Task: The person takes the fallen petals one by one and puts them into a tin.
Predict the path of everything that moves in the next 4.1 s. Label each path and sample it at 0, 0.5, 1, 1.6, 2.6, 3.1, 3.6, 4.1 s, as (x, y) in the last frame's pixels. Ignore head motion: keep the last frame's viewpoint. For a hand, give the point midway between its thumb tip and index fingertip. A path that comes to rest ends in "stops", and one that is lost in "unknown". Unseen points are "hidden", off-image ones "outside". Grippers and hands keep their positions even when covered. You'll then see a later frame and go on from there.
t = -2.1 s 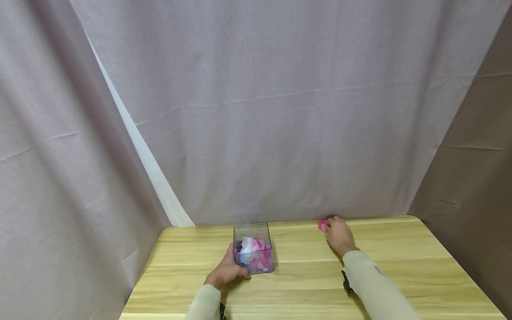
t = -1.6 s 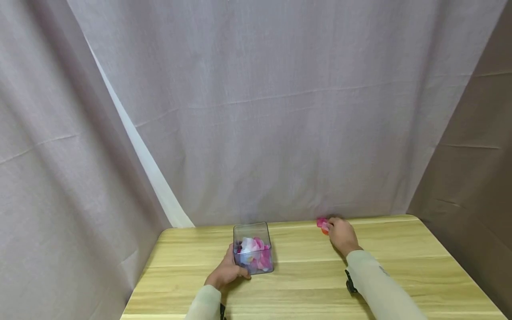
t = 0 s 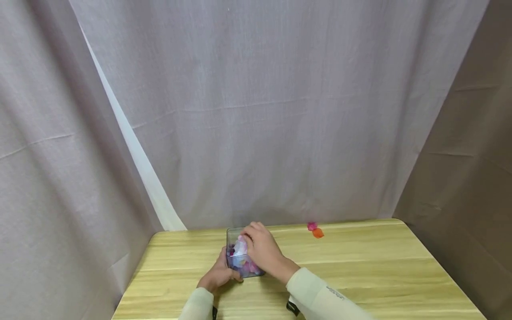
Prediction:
right hand: (250, 235) (252, 241) (252, 242) (252, 242) (255, 252) (280, 268) (319, 234) (332, 233)

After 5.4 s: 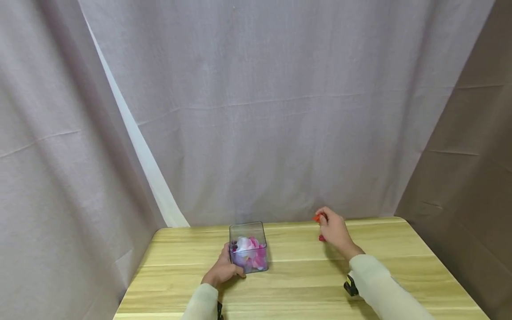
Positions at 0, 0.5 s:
orange petal: (318, 217) (277, 230)
right hand: (325, 215) (285, 226)

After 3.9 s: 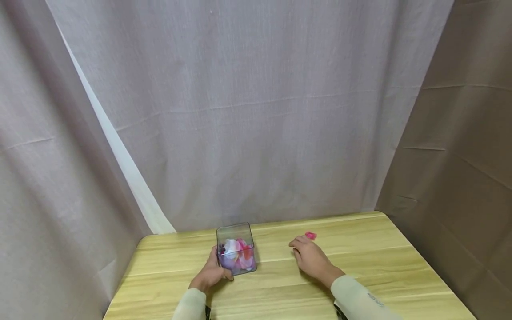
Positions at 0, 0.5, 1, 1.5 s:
deep pink petal: (310, 236) (308, 234) (309, 233) (285, 236)
right hand: (300, 246) (317, 235) (318, 233) (295, 237)

